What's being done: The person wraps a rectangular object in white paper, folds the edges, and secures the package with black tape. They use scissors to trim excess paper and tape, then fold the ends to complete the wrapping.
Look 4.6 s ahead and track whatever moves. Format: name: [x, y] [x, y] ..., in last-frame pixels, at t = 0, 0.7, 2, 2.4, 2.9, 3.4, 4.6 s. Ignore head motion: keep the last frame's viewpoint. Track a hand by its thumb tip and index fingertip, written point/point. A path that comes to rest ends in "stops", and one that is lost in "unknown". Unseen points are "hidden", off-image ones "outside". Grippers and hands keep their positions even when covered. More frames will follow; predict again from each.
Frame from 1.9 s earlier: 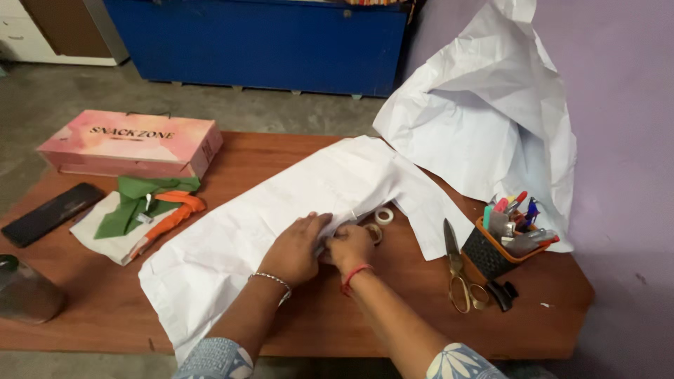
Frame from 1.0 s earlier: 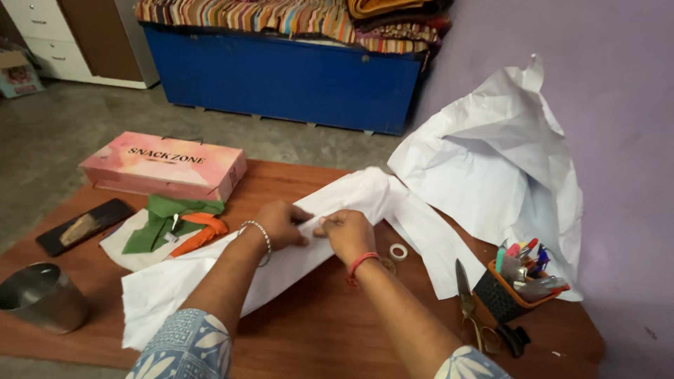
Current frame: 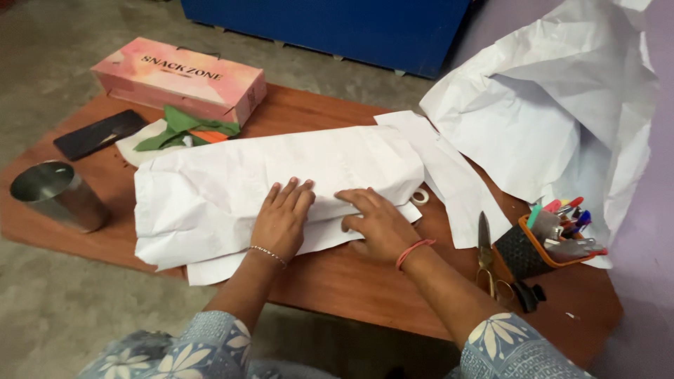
box wrapped in white paper: [279, 187] [281, 186] [288, 205] [299, 203] [296, 199] [298, 198] [284, 200]
left hand: [302, 208]/[311, 194] [338, 234]/[328, 205] [344, 210]/[340, 191] [335, 180]/[327, 167] [334, 178]/[305, 166] [314, 154]/[290, 161] [344, 149]/[332, 143]
right hand: [350, 242]/[347, 230] [360, 199]/[362, 200] [377, 149]/[377, 150] [382, 118]/[372, 125] [354, 134]/[353, 131] [346, 132]/[345, 131] [348, 121]/[346, 119]

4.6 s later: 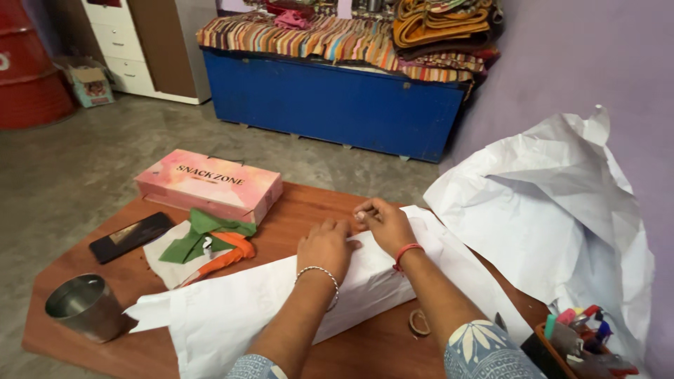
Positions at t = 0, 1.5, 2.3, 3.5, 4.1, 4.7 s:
box wrapped in white paper: [300, 295] [284, 304] [286, 307] [279, 304] [283, 301] [287, 304]
black tape roll: [419, 322] [419, 322] [419, 322] [426, 258] [381, 243] [381, 242]
left hand: [358, 245]/[346, 238] [377, 250]/[361, 241] [374, 252]/[358, 243] [367, 250]/[359, 245] [352, 230]/[354, 242] [365, 239]/[360, 235]
right hand: [361, 216]/[359, 213] [422, 244]/[426, 248] [500, 260]/[501, 268] [427, 252]/[429, 233] [379, 237]/[381, 224] [373, 234]/[376, 222]

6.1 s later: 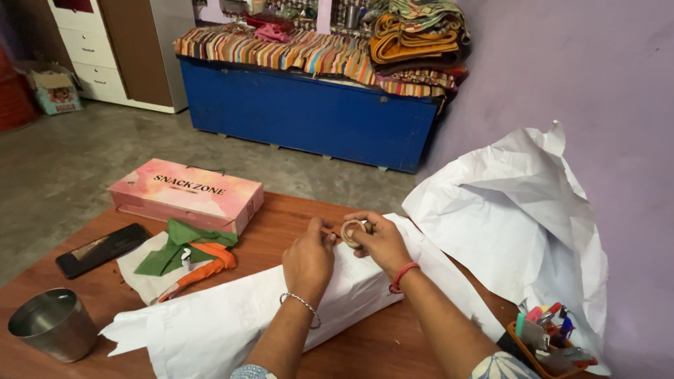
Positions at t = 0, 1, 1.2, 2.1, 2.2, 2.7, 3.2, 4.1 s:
black tape roll: [355, 233] [368, 221] [368, 225] [366, 229] [366, 229] [368, 231] [372, 239] [381, 254]
left hand: [331, 234]/[327, 230] [353, 248]/[344, 247] [352, 246]/[344, 246] [348, 247]/[357, 241] [349, 247]/[357, 243] [348, 247]/[357, 242] [346, 249]/[362, 237] [357, 253]/[357, 245]
right hand: [351, 231]/[347, 221] [368, 214]/[367, 208] [365, 219]/[366, 213] [360, 229]/[362, 222] [361, 232]/[363, 224] [362, 230]/[365, 234] [372, 251]/[372, 244] [398, 290]/[373, 249]

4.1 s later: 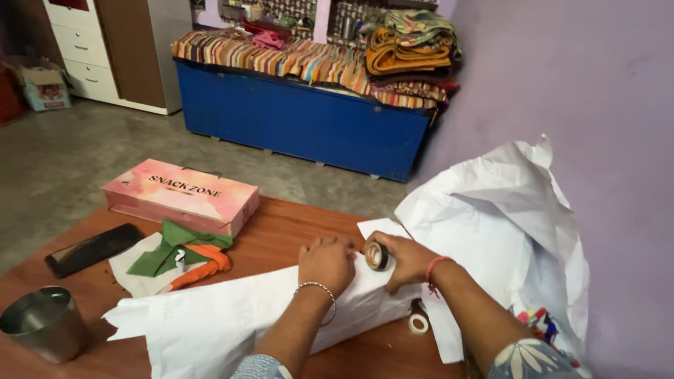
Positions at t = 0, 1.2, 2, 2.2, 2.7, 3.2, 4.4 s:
box wrapped in white paper: [274, 307] [328, 277] [355, 288] [354, 291] [357, 289] [358, 271] [358, 271]
black tape roll: [376, 256] [376, 275] [364, 275] [361, 277] [365, 274] [384, 283] [384, 283]
brass-handled scissors: hidden [490, 377] [490, 377] [490, 377] [490, 377] [490, 377] [460, 348]
left hand: [352, 255]/[352, 248] [328, 270]/[354, 230] [368, 277]/[367, 273] [369, 281]/[354, 266] [368, 278]/[354, 269] [428, 315]/[433, 304] [445, 318]/[448, 319]
right hand: [391, 292]/[368, 252] [346, 306]/[376, 270] [346, 332]/[382, 286] [347, 339]/[380, 288] [359, 340]/[381, 282] [416, 318]/[409, 302] outside/[456, 357]

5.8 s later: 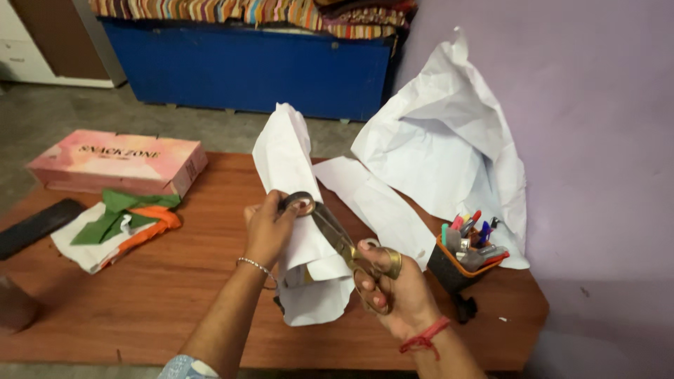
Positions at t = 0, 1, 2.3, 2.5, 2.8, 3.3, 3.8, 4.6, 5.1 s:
black tape roll: [298, 204] [294, 208] [340, 196] [393, 241] [395, 280] [390, 287] [384, 295] [384, 286] [384, 286]
brass-handled scissors: [351, 253] [337, 258] [391, 248] [408, 268] [410, 273] stops
left hand: [297, 207]/[293, 205] [297, 211]/[290, 211] [350, 204]/[336, 200] [400, 243]/[389, 238] [400, 279]/[395, 266] [386, 284]/[397, 282] [382, 287]/[390, 295] [365, 230]/[363, 224] [327, 208]/[309, 202]
right hand: [366, 245]/[360, 263] [346, 259]/[341, 268] [382, 251]/[390, 253] [391, 270]/[406, 262] [406, 291]/[412, 279] [406, 302]/[403, 285] [396, 293]/[398, 290] [406, 279]/[398, 274] [347, 222]/[343, 217]

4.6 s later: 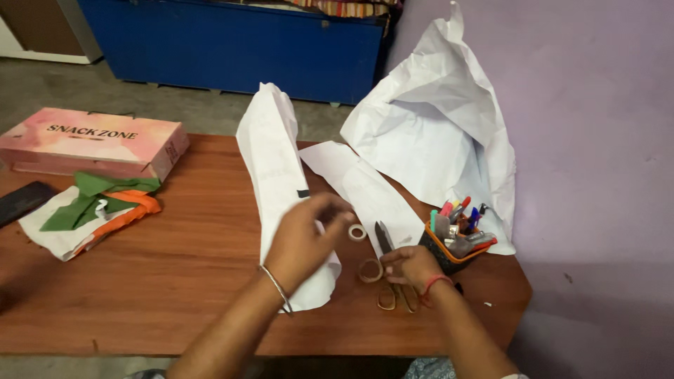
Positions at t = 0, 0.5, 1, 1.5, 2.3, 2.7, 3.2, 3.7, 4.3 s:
box wrapped in white paper: [280, 195] [280, 200] [282, 202] [248, 207] [235, 233] [235, 234] [194, 248] [229, 241] [227, 243]
left hand: [348, 218]/[346, 212] [310, 195]/[291, 188] [292, 198]/[249, 171] [247, 214]/[246, 207] [284, 241]/[251, 240] [257, 228]/[238, 166] [212, 233]/[193, 203] [249, 250]/[211, 208] [221, 210]/[224, 193]
right hand: [390, 267]/[382, 261] [330, 209]/[327, 204] [309, 205]/[303, 198] [258, 235]/[272, 216] [300, 224]/[290, 211] [267, 260]/[272, 201] [285, 223]/[244, 185] [299, 199]/[251, 177] [239, 215]/[235, 198]

